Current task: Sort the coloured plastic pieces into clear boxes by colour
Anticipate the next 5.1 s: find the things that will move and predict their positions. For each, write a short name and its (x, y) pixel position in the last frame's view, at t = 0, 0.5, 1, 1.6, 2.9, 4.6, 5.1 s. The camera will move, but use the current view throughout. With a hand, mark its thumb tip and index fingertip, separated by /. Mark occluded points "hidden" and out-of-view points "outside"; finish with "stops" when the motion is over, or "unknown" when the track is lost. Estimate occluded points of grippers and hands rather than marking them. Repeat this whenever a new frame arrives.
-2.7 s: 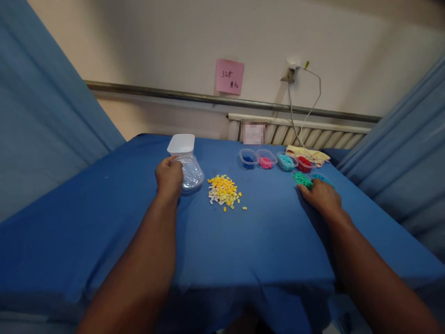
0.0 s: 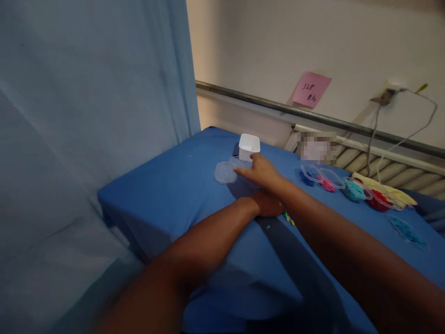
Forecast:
clear shallow plastic lid: (241, 167) (225, 174) (231, 169) hidden (228, 170) (228, 170) hidden
clear shallow plastic lid: (407, 232) (407, 232) (399, 226) (390, 220) (308, 192) (233, 171) (227, 170)
pile of coloured plastic pieces: (288, 218) (288, 218) (288, 218) (288, 218) (293, 202) (295, 223) (295, 223)
right hand: (236, 169)/(250, 159) (255, 173)/(261, 168) unknown

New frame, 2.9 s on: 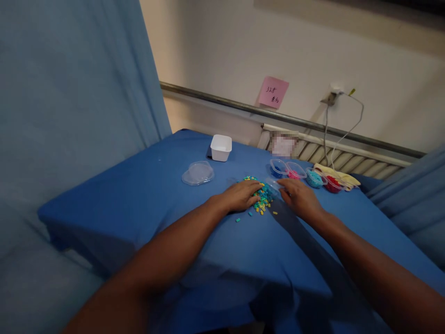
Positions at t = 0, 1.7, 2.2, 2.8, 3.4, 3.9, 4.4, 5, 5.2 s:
clear shallow plastic lid: (274, 186) (204, 174) (198, 174) (197, 169) stops
pile of coloured plastic pieces: (261, 197) (266, 216) (266, 216) (262, 198) (262, 192) (269, 193) (263, 191) (269, 198) (269, 198)
right hand: (280, 189)/(274, 183) (215, 186)/(209, 165) (192, 180)/(212, 169) (262, 171)/(261, 166) (270, 196)/(260, 188) (297, 186)/(294, 194) (295, 177)/(282, 182) (312, 172)/(301, 180) (306, 173)/(297, 181)

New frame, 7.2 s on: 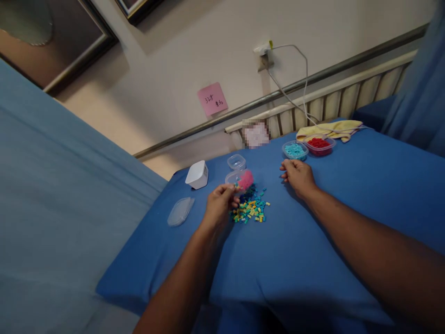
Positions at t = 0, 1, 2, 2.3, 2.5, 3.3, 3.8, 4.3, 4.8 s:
small clear plastic box: (238, 181) (253, 155) stops
medium clear plastic box: (295, 150) (295, 150) (259, 177) (240, 191) (238, 192) (273, 159) (277, 151) stops
larger clear plastic box: (320, 146) (320, 146) (320, 146) (320, 146) (320, 146) (320, 146) (321, 140) (308, 158) (247, 187)
left hand: (236, 185)/(235, 189) (254, 161)/(256, 159) (257, 183)/(255, 184) (240, 200)/(235, 202) (235, 202)/(231, 201) (269, 166)/(270, 164) (313, 143)/(313, 140) (306, 165)/(308, 166) (247, 196)/(246, 199)
right hand: (283, 160)/(281, 166) (275, 163)/(275, 170) (309, 145)/(301, 155) (304, 148)/(298, 158) (303, 149)/(297, 158) (302, 147)/(295, 156) (325, 143)/(312, 147) unknown

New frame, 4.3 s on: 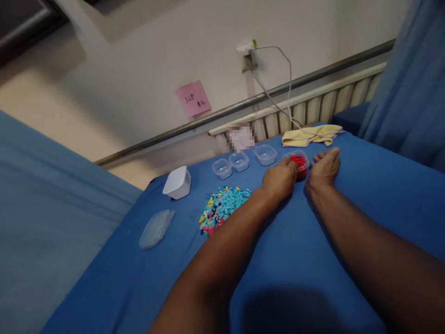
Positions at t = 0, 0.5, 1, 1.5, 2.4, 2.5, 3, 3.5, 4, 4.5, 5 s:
larger clear plastic box: (297, 164) (233, 200) (224, 207) (208, 211) (225, 206) (221, 208) (256, 215) (257, 206) (255, 174) (285, 176) (289, 179)
pile of coloured plastic pieces: (222, 207) (222, 207) (222, 207) (222, 207) (222, 207) (222, 207) (222, 207) (222, 207) (222, 207) (236, 213) (234, 218)
left hand: (296, 172)/(297, 173) (235, 210)/(234, 213) (218, 218)/(219, 219) (204, 223)/(203, 223) (223, 213)/(224, 216) (218, 216)/(221, 218) (248, 216)/(247, 220) (254, 221)/(255, 216) (256, 194)/(259, 186) (240, 203)/(233, 190) (242, 213)/(237, 195)

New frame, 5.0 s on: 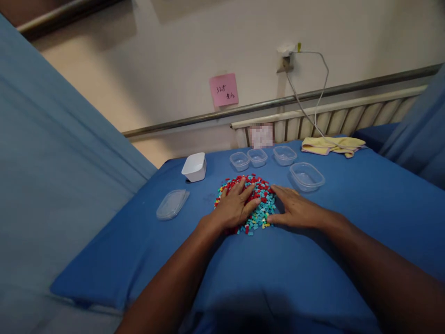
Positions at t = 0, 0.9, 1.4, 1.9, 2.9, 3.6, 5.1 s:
pile of coloured plastic pieces: (253, 202) (239, 206) (238, 205) (236, 211) (242, 214) (230, 221) (230, 208)
left hand: (259, 201)/(253, 185) (234, 210)/(239, 182) (240, 199)/(237, 174) (229, 187)/(235, 176) unknown
right hand: (267, 219)/(264, 189) (246, 209)/(236, 194) (243, 202)/(238, 185) (239, 200)/(232, 178) (230, 177)/(234, 184) (213, 198)/(212, 196) (235, 220)/(228, 207)

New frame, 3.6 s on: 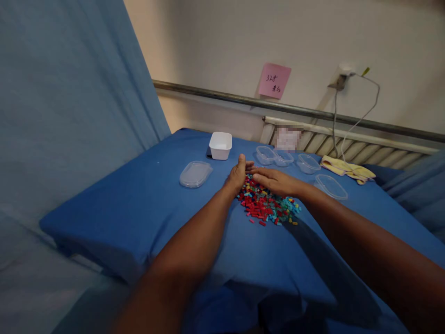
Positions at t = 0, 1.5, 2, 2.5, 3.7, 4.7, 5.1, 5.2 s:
pile of coloured plastic pieces: (266, 201) (266, 190) (271, 196) (262, 197) (262, 201) (249, 190) (269, 191) (270, 191)
left hand: (241, 155)/(255, 164) (257, 159)/(266, 160) (265, 172)/(264, 177) (255, 161)/(261, 168) (243, 155)/(257, 164) (252, 158)/(261, 168) (262, 170)/(263, 174) (260, 180)/(254, 176)
right hand: (251, 176)/(244, 174) (260, 204)/(253, 190) (291, 209)/(288, 188) (265, 192)/(257, 173) (254, 172)/(244, 172) (255, 189)/(250, 183) (281, 214)/(279, 190) (281, 221)/(284, 190)

